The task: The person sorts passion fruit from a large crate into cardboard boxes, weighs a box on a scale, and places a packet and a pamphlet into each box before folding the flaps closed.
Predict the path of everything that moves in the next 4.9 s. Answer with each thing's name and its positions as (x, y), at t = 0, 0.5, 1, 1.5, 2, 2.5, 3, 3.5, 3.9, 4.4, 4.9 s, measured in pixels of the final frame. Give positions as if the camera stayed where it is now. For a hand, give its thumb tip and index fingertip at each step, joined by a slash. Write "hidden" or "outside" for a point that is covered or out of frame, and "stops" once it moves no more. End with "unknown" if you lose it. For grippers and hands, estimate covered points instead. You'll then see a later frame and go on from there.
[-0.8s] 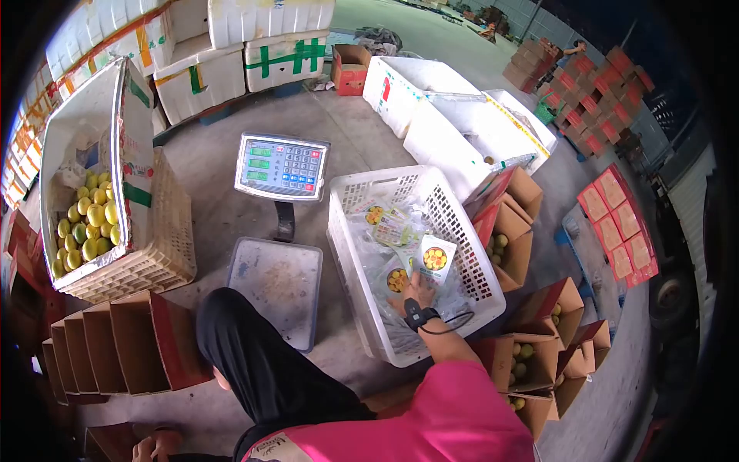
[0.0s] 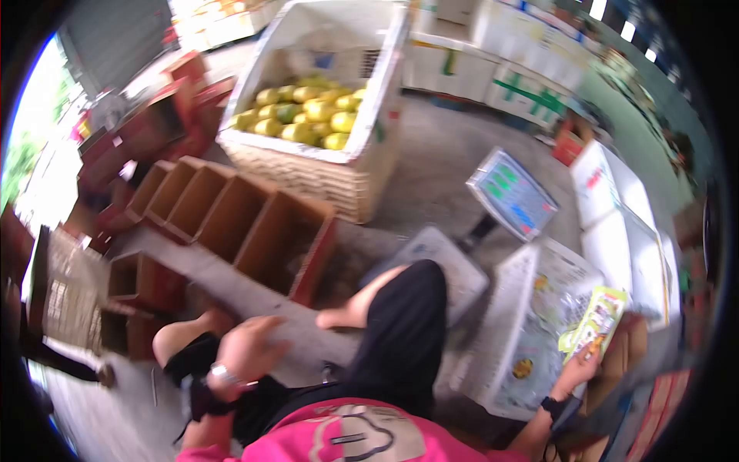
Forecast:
stack of green pamphlets: (598, 323) (233, 274) (192, 236) (167, 216) (156, 218) (151, 218) (140, 215) (130, 211) (122, 220) (117, 222) (108, 241)
green printed pamphlet: hidden hidden (236, 286) (205, 264) (206, 266) (246, 229) stops
green printed pamphlet: hidden hidden hidden hidden hidden (217, 276) (241, 230) (226, 214) stops
green printed pamphlet: hidden hidden hidden hidden hidden hidden (184, 254) (177, 248) (188, 211) stops
green printed pamphlet: hidden hidden hidden hidden hidden hidden hidden hidden (153, 243) (149, 240) (147, 190)
left hand: (287, 347)/(282, 323) (229, 299)/(236, 274) (186, 252)/(193, 241) (163, 236)/(171, 224) (154, 238)/(158, 229) (152, 233)/(154, 224) (141, 227)/(142, 221) (131, 223)/(132, 218) (124, 227)/(125, 225) (119, 229)/(119, 228) (112, 246)/(111, 244)
right hand: (583, 349)/(588, 344) (258, 291)/(255, 278) (211, 240)/(218, 235) (177, 232)/(185, 236) (172, 234)/(177, 238) (168, 221)/(176, 220) (189, 195)/(192, 193) (147, 211)/(150, 212) (159, 189)/(162, 191) (129, 212)/(134, 214) (138, 192)/(144, 187)

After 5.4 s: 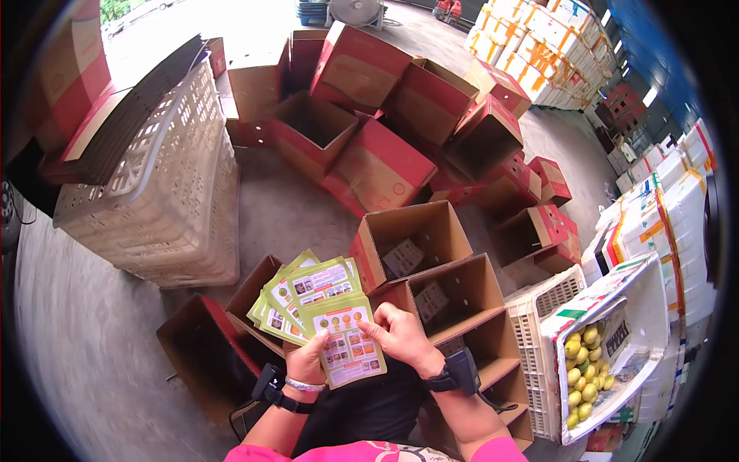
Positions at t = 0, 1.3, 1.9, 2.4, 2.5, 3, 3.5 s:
stack of green pamphlets: (312, 300) (203, 330) (150, 349) (266, 369) (325, 397) outside outside
green printed pamphlet: (349, 342) (232, 368) (232, 368) hidden hidden hidden hidden
green printed pamphlet: hidden (253, 363) (271, 379) hidden hidden hidden hidden
left hand: (328, 334)/(316, 309) (226, 356)/(206, 336) (159, 365)/(138, 353) (259, 396)/(252, 375) (305, 408)/(308, 393) outside unknown
right hand: (366, 322)/(377, 328) (287, 347)/(301, 338) (283, 363)/(277, 360) (308, 392)/(292, 381) (349, 419)/(331, 404) outside unknown

